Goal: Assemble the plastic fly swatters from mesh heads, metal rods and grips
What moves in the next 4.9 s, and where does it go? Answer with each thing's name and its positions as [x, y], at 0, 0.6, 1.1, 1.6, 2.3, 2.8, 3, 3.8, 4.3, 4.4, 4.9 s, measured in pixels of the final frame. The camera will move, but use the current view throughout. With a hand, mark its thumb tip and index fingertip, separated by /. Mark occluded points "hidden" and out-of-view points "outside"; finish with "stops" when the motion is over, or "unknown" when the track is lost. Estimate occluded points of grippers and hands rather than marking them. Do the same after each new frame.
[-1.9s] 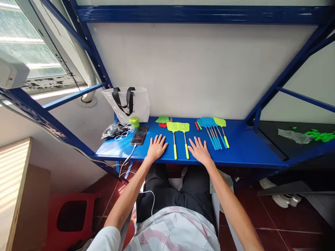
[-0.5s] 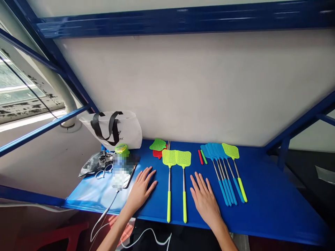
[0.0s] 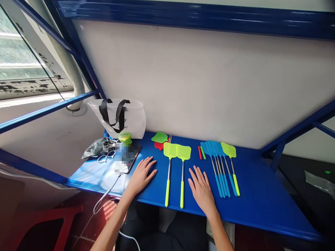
lime green fly swatter: [183, 174] [183, 174] [184, 177] [181, 170] [158, 174] [157, 173] [157, 174] [166, 182] [168, 188] stops
left hand: [155, 170]/[157, 161] [157, 167]/[158, 163] [171, 174]/[168, 177] [168, 171]/[173, 170] [139, 161]/[148, 167] [111, 156]/[125, 158] [106, 156]/[124, 154] [141, 165]/[152, 170] [172, 184]/[184, 184] [175, 186]/[184, 180] [167, 179]/[180, 178]
right hand: [188, 180]/[188, 167] [186, 177]/[183, 172] [184, 177]/[179, 169] [183, 177]/[181, 166] [192, 181]/[188, 178] [213, 183]/[209, 176] [212, 187]/[209, 179] [195, 189]/[193, 184] [179, 188]/[175, 186] stops

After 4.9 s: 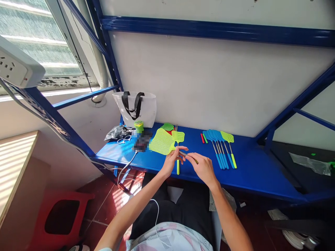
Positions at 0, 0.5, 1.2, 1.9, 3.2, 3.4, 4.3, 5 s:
lime green fly swatter: [179, 152] [177, 146] [173, 143] [181, 152] [182, 148] [181, 150] [176, 143] [175, 148]
left hand: [180, 147]/[188, 150] [170, 139]/[176, 143] [145, 130]/[152, 137] [153, 142]/[162, 144] [186, 151]/[189, 148] [182, 147]/[188, 148] [148, 130]/[153, 136] [148, 137]/[156, 142]
right hand: [188, 155]/[184, 157] [197, 154]/[195, 155] [221, 155]/[219, 157] [215, 158]/[215, 159] [191, 153]/[189, 153] [188, 154]/[186, 155] [216, 153]/[215, 154] [206, 156]/[204, 158]

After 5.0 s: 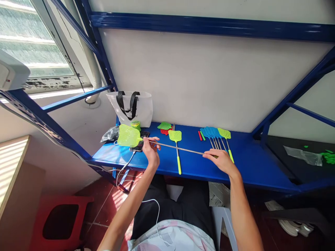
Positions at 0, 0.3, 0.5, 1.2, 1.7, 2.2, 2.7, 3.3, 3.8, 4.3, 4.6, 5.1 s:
lime green fly swatter: [173, 147] [181, 151] [180, 154] [183, 149] [181, 151] [175, 145] [174, 145] [175, 141] [182, 148] [180, 151] [182, 150] [192, 150]
left hand: [145, 137]/[153, 141] [169, 145]/[178, 148] [182, 150]/[191, 152] [184, 150]/[189, 149] [182, 148]/[189, 151] [166, 139]/[172, 144] [164, 137]/[169, 143] [148, 131]/[153, 137] [170, 141]/[176, 144] [184, 150]/[189, 148] [184, 150]/[187, 146] [181, 152]/[181, 152]
right hand: [203, 153]/[202, 155] [192, 154]/[191, 156] [184, 154]/[182, 158] [189, 153]/[186, 153] [185, 155]/[182, 155] [196, 153]/[196, 157] [196, 154]/[196, 157] [213, 152]/[212, 152] [196, 152]/[194, 152] [186, 153]/[183, 154] [187, 152]/[184, 153] [190, 150]/[193, 157]

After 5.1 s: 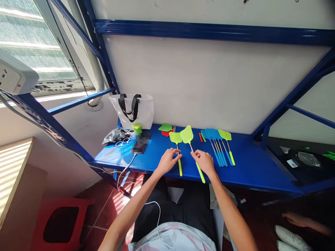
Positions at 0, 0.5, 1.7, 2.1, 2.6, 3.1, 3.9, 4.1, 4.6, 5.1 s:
lime green fly swatter: [178, 152] [179, 154] [177, 149] [178, 151] [172, 142] [175, 144] [176, 150] [172, 144] [168, 141] [172, 143]
left hand: [182, 154]/[182, 153] [184, 159]/[181, 156] [176, 144]/[180, 147] [179, 148]/[186, 153] [147, 133]/[154, 140] [156, 137]/[165, 141] [170, 143]/[178, 148] [153, 135]/[158, 141] [131, 129]/[138, 135] [144, 133]/[153, 135]
right hand: [191, 152]/[194, 159] [193, 150]/[193, 151] [188, 153]/[187, 155] [185, 155]/[183, 155] [207, 148]/[205, 147] [203, 150]/[200, 148] [189, 154]/[187, 153] [203, 149]/[201, 150] [221, 148]/[220, 148] [209, 150]/[207, 149]

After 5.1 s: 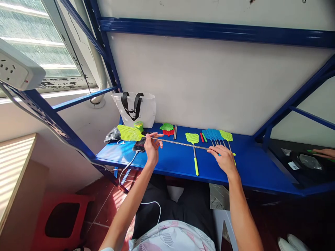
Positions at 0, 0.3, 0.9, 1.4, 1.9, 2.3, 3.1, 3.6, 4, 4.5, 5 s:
lime green fly swatter: [174, 142] [179, 146] [181, 153] [176, 149] [188, 151] [186, 149] [182, 150] stops
left hand: [147, 132]/[155, 134] [166, 139]/[175, 142] [186, 151]/[193, 151] [174, 142]/[180, 146] [188, 154]/[190, 158] [187, 160]/[186, 155] [179, 154]/[178, 149] [178, 154]/[177, 147] stops
right hand: [210, 150]/[209, 150] [201, 152]/[199, 151] [186, 156]/[182, 158] [182, 158]/[182, 163] [186, 154]/[189, 164] [188, 152]/[188, 156] [194, 155]/[191, 149] [190, 155]/[192, 148] [190, 154]/[191, 148] unknown

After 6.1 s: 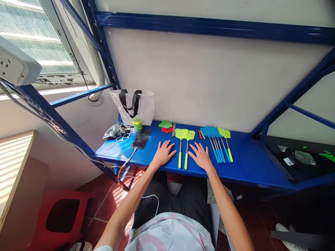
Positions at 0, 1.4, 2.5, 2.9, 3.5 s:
lime green fly swatter: [187, 149] [187, 149] [189, 152] [195, 156] [220, 145]
lime green fly swatter: [181, 147] [181, 147] [187, 152] [194, 153] [220, 142]
left hand: [176, 151]/[175, 144] [176, 151]/[177, 146] [182, 158]/[187, 152] [180, 153]/[183, 154] [181, 154]/[184, 155]

